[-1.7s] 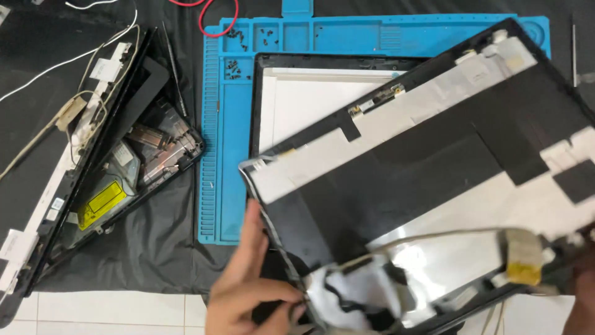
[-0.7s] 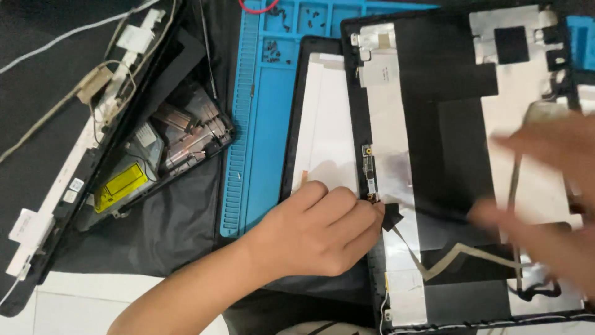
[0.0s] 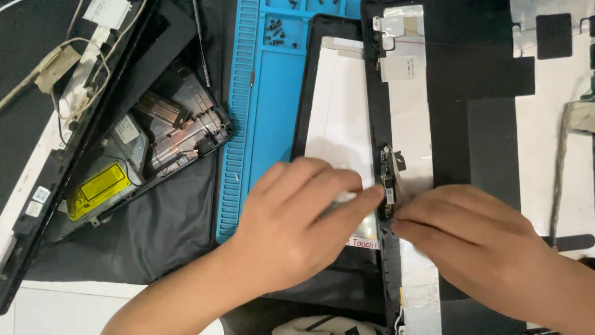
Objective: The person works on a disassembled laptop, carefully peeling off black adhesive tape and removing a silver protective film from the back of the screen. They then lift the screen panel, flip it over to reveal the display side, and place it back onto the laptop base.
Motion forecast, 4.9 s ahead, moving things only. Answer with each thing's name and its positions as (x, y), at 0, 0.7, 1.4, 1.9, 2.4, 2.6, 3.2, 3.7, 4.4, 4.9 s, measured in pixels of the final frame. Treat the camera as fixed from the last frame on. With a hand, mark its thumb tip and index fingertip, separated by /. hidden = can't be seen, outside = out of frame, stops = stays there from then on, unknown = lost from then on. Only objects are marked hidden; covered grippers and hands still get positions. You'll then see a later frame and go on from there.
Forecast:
beige display and webcam cable: (398, 191) (417, 224) (423, 263) (420, 259) (419, 262) (432, 264) (419, 266) (416, 291) (418, 277) (406, 277)
left hand: (353, 217)/(378, 190) (363, 211)/(381, 171) (396, 248)/(396, 217) (412, 237)/(409, 223) (405, 239)/(399, 227) (389, 250)/(396, 212) (414, 253)/(407, 238) (407, 254)/(406, 243) (404, 244)/(403, 221) (402, 242)/(401, 229)
right hand: (415, 249)/(402, 224) (409, 180)/(402, 157) (436, 238)/(439, 228) (427, 240)/(433, 227) (429, 238)/(428, 226) (437, 229)/(437, 220) (440, 252)/(444, 245) (426, 254)/(430, 243) (420, 245)/(427, 230) (425, 261)/(417, 235)

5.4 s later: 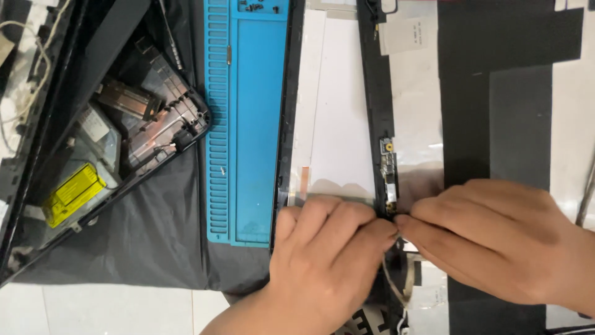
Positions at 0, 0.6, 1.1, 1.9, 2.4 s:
beige display and webcam cable: (404, 284) (426, 262) (428, 270) (434, 275) (453, 288)
left hand: (389, 239)/(391, 222) (394, 251)/(397, 205) (395, 238)/(401, 216) (397, 228)/(402, 218) (396, 235)/(401, 203)
right hand: (420, 250)/(407, 224) (439, 253)/(439, 229) (434, 266)/(442, 248) (440, 264)/(441, 244) (482, 293)/(462, 237)

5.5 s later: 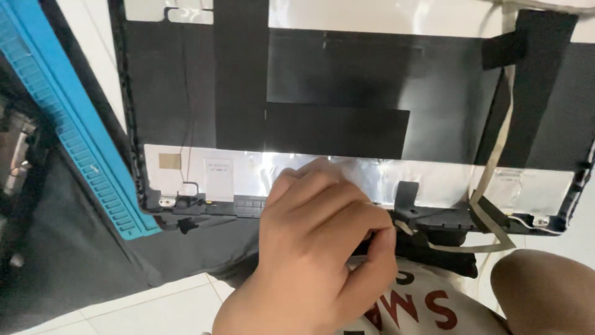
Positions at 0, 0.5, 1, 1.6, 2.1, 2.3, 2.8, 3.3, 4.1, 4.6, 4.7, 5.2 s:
black laptop screen back cover with silver foil: (353, 88) (333, 113) stops
beige display and webcam cable: (483, 237) (479, 263) (481, 126) (544, 162) (516, 157) (515, 156) (505, 157) (503, 164) (510, 167) (508, 157) (500, 153) (502, 156)
left hand: (385, 240)/(382, 232) (380, 252)/(378, 231) (382, 241)/(379, 225) (354, 217)/(370, 199) (369, 207)/(379, 193) (366, 204)/(380, 192) (372, 205)/(377, 196) (368, 211)/(379, 196) (365, 215)/(376, 199) stops

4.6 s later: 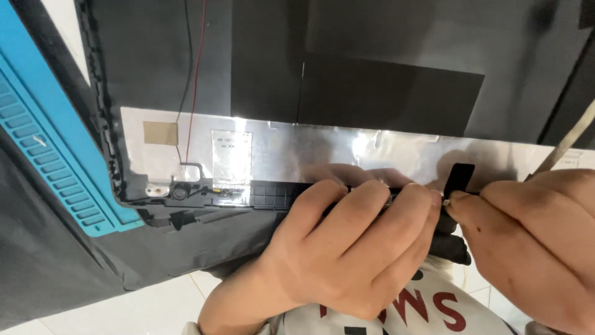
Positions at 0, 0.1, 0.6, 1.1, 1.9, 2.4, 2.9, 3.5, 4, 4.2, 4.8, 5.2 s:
beige display and webcam cable: (562, 149) (555, 145) (559, 149) (564, 144) (578, 124) (479, 211) (560, 87) (541, 129) (532, 132) stops
left hand: (408, 209)/(424, 193) (409, 210)/(420, 196) (409, 206)/(422, 193) (398, 210)/(408, 198) (406, 206)/(418, 199) (405, 204)/(421, 190) (427, 221)/(453, 211) (452, 233)/(430, 228) (426, 232)/(435, 210) (425, 231)/(436, 210) (407, 198)/(424, 186) (407, 200)/(423, 189)
right hand: (468, 213)/(462, 206) (468, 211)/(463, 202) (471, 207)/(458, 186) (479, 212)/(463, 191) (451, 197)/(458, 190) (472, 207)/(479, 194) (471, 221)/(476, 203) (445, 255)/(451, 232) (442, 239)/(452, 222) (440, 242)/(452, 227) (457, 220)/(458, 202) (449, 221)/(451, 203)

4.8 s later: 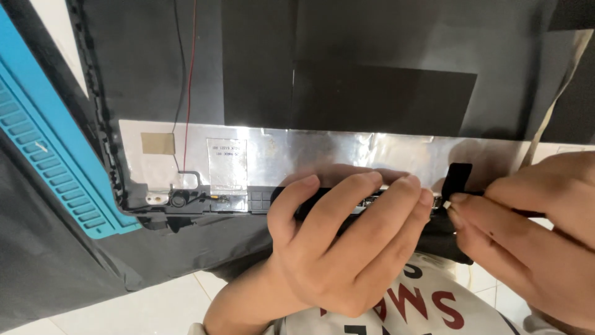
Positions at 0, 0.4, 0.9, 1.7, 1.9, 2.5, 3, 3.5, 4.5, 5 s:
black laptop screen back cover with silver foil: (353, 88) (353, 88) (353, 88) (353, 88) (353, 88) (353, 88) (431, 31) (426, 13) (429, 23) outside
beige display and webcam cable: (535, 144) (531, 148) (564, 153) (571, 113) (564, 115) outside outside (588, 121) (445, 155) (534, 142)
left hand: (405, 207)/(422, 196) (405, 210)/(421, 199) (404, 217)/(425, 201) (410, 209)/(423, 199) (405, 202)/(414, 200) (412, 215)/(433, 209) (406, 244)/(419, 232) (474, 244)/(500, 214) (494, 251)/(474, 206) (415, 310)/outside
right hand: (456, 228)/(457, 210) (448, 229)/(449, 211) (463, 221)/(455, 202) (451, 211)/(446, 193) (453, 208)/(448, 189) (473, 228)/(479, 176) (523, 224)/(531, 179) (539, 230)/(524, 203) outside outside

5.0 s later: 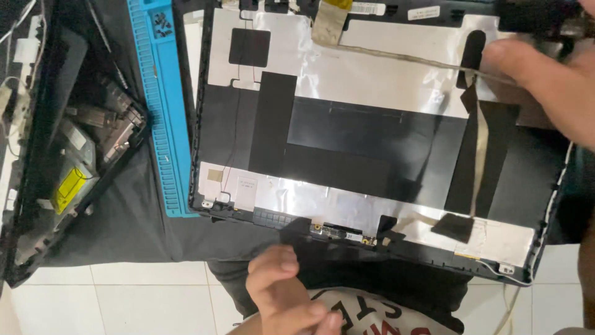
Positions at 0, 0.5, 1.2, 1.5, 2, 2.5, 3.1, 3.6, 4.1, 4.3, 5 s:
black laptop screen back cover with silver foil: (381, 126) (393, 145) (303, 105) (308, 103) (426, 64) (405, 33) (404, 53) (398, 61) stops
beige display and webcam cable: (470, 214) (470, 214) (470, 214) (470, 214) (470, 214) (470, 214) (284, 85) (292, 52) (298, 118) stops
left hand: (344, 312)/(340, 315) (304, 268)/(292, 206) (141, 73)/(161, 18) outside outside outside (262, 51)/(259, 14) (272, 117)/(287, 37) (290, 119)/(284, 59) (296, 113)/(283, 75) (282, 127)/(289, 81)
right hand: (498, 62)/(497, 52) (517, 57)/(523, 30) (534, 201)/(505, 119) (462, 202)/(424, 148) (438, 184)/(438, 137) (498, 223)/(563, 126) (407, 68)/outside (388, 96)/(376, 38) (392, 153)/(377, 125) (392, 167)/(386, 145) (381, 173)/(366, 140)

